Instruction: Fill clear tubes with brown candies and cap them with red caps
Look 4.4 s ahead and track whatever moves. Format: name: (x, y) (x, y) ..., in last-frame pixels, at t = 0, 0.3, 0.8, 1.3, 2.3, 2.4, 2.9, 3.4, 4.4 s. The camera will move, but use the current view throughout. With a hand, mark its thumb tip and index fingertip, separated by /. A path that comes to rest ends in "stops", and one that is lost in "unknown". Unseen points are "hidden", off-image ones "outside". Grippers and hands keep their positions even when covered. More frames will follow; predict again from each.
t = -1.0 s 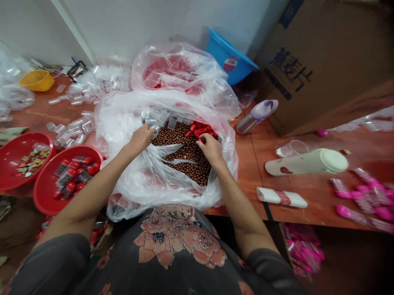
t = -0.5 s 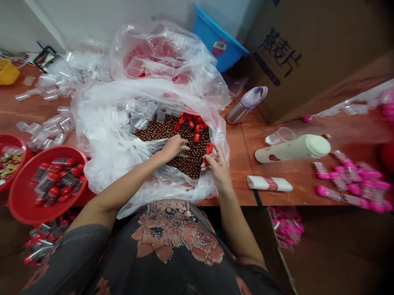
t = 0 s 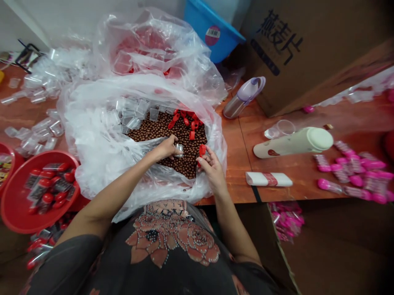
clear plastic tube: (179, 150) (182, 141) (184, 131) (179, 139) (177, 155) (176, 159) (174, 163) (168, 163) (164, 161)
red cap: (202, 151) (202, 151) (203, 153) (203, 155) (194, 143) (188, 145) (188, 148) (175, 161) (168, 154)
left hand: (183, 153)/(180, 143) (188, 141)/(180, 134) (188, 136)/(179, 131) (182, 142)/(181, 139) (176, 161)/(177, 150) (174, 164)/(176, 153) (171, 170)/(174, 156) (166, 170)/(168, 155) (163, 169)/(167, 153)
right hand: (199, 158)/(204, 143) (198, 158)/(202, 146) (196, 160)/(201, 148) (195, 161)/(200, 149) (195, 148)/(194, 143) (190, 150)/(189, 144) (189, 153)/(187, 149) (180, 163)/(174, 157) (173, 155)/(166, 146)

